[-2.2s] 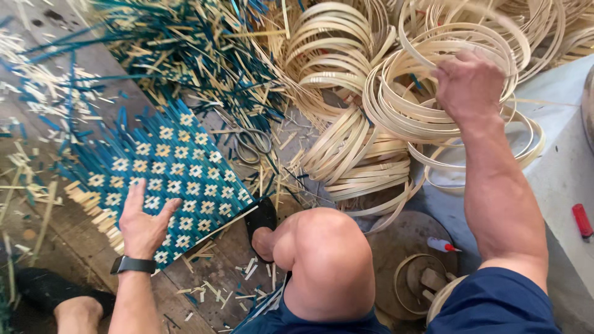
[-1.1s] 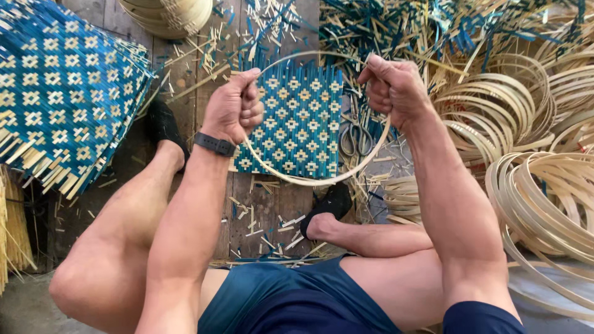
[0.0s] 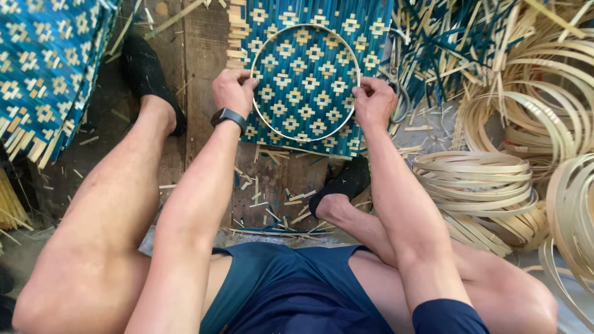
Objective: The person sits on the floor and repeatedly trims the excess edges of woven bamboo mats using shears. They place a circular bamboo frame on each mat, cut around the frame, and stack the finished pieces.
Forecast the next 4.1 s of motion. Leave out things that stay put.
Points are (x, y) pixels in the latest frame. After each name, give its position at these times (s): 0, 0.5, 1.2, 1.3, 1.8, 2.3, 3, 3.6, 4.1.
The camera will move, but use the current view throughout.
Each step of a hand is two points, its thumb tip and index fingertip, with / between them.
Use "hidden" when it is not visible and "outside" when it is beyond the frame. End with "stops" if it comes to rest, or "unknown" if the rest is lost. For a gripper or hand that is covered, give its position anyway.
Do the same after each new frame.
bamboo hoop: (305, 83) (301, 80) (304, 84) (303, 82) (305, 82) (315, 69) (305, 82) (305, 90) (305, 90)
blue patterned woven mat: (306, 79) (306, 79) (306, 79) (306, 79) (306, 79) (319, 63) (304, 85) (305, 92) (305, 97)
left hand: (253, 76)/(248, 70) (249, 80)/(244, 73) (251, 85)/(244, 76) (251, 85)/(244, 76) (254, 82)/(248, 72) (318, 18)/(315, 16) (310, 25)/(299, 35) (309, 27)/(298, 22) (266, 51)/(254, 62)
right hand: (357, 87)/(362, 79) (355, 82)/(359, 78) (356, 84)/(361, 80) (356, 83)/(361, 79) (356, 86)/(361, 82) (281, 128)/(281, 93) (334, 25)/(335, 24) (346, 32)/(348, 42) (271, 35)/(286, 41)

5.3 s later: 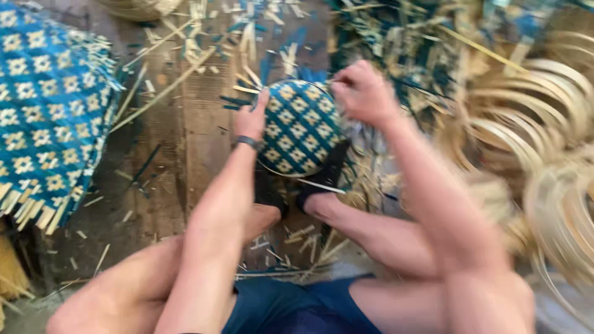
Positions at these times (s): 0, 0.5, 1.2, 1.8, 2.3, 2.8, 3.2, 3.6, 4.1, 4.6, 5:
bamboo hoop: (299, 128) (320, 98) (282, 141) (278, 135) (289, 139) (290, 141) (291, 142) (289, 140) (291, 142) stops
blue patterned woven mat: (299, 128) (289, 89) (272, 135) (276, 128) (286, 134) (287, 136) (287, 137) (287, 137) (289, 139) stops
round wooden mold: hidden (315, 97) (282, 140) (278, 134) (289, 138) (290, 140) (291, 140) (289, 140) (291, 141) (290, 144) (289, 145)
metal shears: (374, 111) (374, 111) (372, 136) (365, 178) (351, 159) (350, 147) (346, 145) (349, 141) (339, 126) stops
left hand: (264, 96)/(260, 112) (295, 148)/(292, 133) (305, 144)/(258, 119) (303, 131)/(263, 101) (314, 137)/(272, 112) (315, 146)/(279, 111) (315, 153)/(286, 112) (314, 153)/(286, 112) (314, 156)/(293, 112) (303, 165)/(303, 118) (298, 169)/(308, 124)
right hand: (335, 86)/(338, 82) (410, 141)/(410, 140) (364, 158)/(370, 156) (358, 188)/(367, 179) (348, 162)/(357, 163) (355, 161)/(358, 160) (348, 156)/(353, 153) (351, 157)/(367, 142) (354, 137)/(363, 127) (358, 128)/(364, 118) (357, 126)/(360, 115)

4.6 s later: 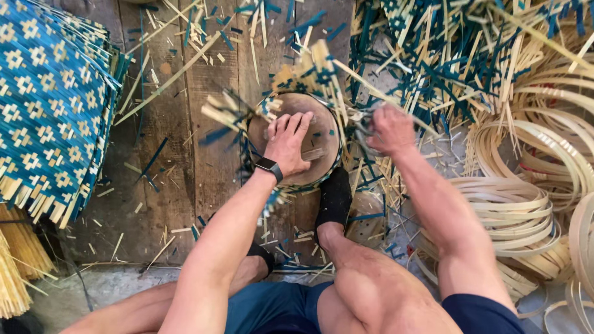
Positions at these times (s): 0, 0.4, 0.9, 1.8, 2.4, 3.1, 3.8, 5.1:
bamboo hoop: (293, 141) (292, 142) (289, 139) (283, 139) (279, 141) (280, 141) (272, 139) (275, 142)
blue patterned woven mat: (293, 137) (292, 138) (289, 136) (283, 137) (279, 138) (280, 138) (272, 139) (275, 142)
round wooden mold: (293, 139) (292, 141) (289, 138) (283, 138) (279, 141) (280, 141) (272, 138) (275, 142)
metal shears: (357, 119) (355, 119) (348, 119) (336, 120) (341, 114) (334, 107) (343, 121) (316, 102)
left hand: (306, 164)/(310, 112) (299, 167)/(315, 120) (290, 164)/(321, 127) (312, 146)/(277, 109) (305, 161)/(293, 113) (298, 166)/(302, 120) (303, 146)/(267, 107) (303, 159)/(294, 121)
right hand: (371, 124)/(379, 114) (370, 122)/(375, 110) (357, 115)/(367, 96) (350, 113)/(351, 106) (359, 117)/(361, 112) (351, 106)/(354, 101) (360, 134)/(367, 134) (342, 118)/(349, 108)

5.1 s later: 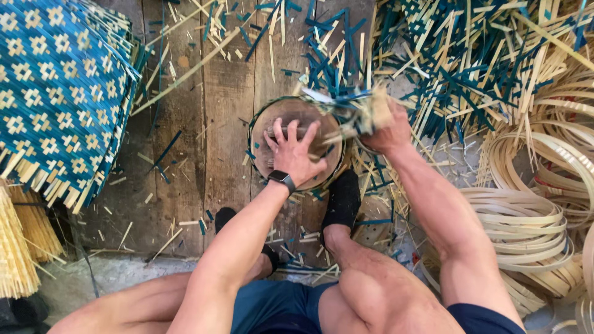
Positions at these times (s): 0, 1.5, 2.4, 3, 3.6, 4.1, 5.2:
bamboo hoop: (296, 145) (298, 144) (299, 140) (294, 152) (312, 139) stops
round wooden mold: (296, 145) (298, 144) (299, 140) (294, 152) (313, 141) stops
metal shears: (339, 107) (348, 111) (453, 157) (467, 127) (417, 145) stops
left hand: (322, 163)/(316, 124) (319, 163)/(309, 123) (314, 166)/(314, 123) (313, 168)/(315, 128) (322, 108)/(313, 93) (322, 96)/(312, 91) (276, 111)/(269, 105)
right hand: (364, 124)/(371, 114) (382, 121)/(385, 116) (445, 167)/(456, 161) (454, 102)/(475, 102) (342, 122)/(344, 120) (343, 116)/(345, 117) (349, 134)/(350, 134)

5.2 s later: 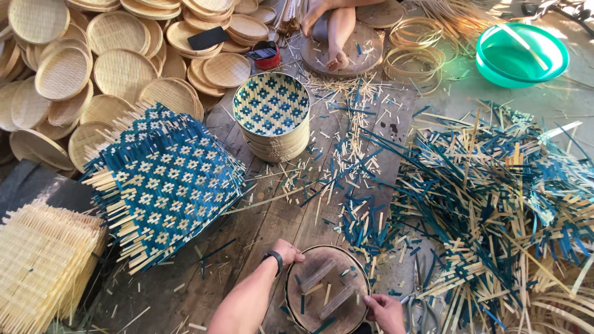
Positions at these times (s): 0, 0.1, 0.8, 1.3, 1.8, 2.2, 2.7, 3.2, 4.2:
bamboo hoop: (327, 290) (327, 290) (330, 281) (332, 280) (335, 278) (338, 261) (352, 260) (341, 260) (337, 261)
round wooden mold: (327, 290) (327, 290) (331, 280) (333, 280) (335, 278) (344, 269) (359, 270) (360, 295) (339, 317)
left hand: (306, 259)/(300, 254) (306, 258)/(301, 253) (302, 288)/(298, 289) (313, 302)/(312, 303) (324, 308)/(324, 304) (313, 285)/(309, 266) (344, 275)/(336, 256) (325, 261)/(324, 250) (300, 263)/(309, 264)
right hand: (363, 291)/(363, 293) (362, 292)/(362, 294) (365, 291)/(368, 290) (365, 295)/(367, 297) (363, 299)/(367, 299) (352, 275)/(377, 255) (375, 265)/(377, 258) (391, 294)/(379, 282) (371, 298)/(357, 304)

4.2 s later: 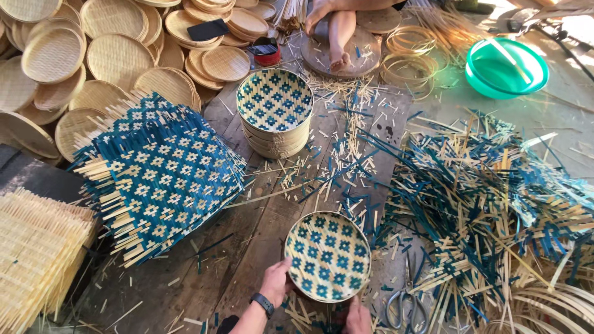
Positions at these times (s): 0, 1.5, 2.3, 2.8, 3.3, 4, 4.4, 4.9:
bamboo hoop: (328, 256) (279, 97) stops
blue patterned woven mat: (328, 256) (279, 97) stops
round wooden mold: (325, 311) (323, 259) stops
blue patterned woven mat: (169, 186) (169, 186) (169, 186) (169, 186) (174, 182) (178, 185) (179, 183) (169, 153)
left hand: (288, 258)/(296, 260) (278, 131)/(283, 133) (218, 214)/(194, 175) (265, 180)/(252, 148) (200, 217)/(195, 216) (198, 235)/(185, 207) (189, 231)/(184, 211) (147, 167)/(147, 166)
right hand: (354, 293)/(340, 299) (351, 300)/(352, 302) (353, 304)/(354, 304) stops

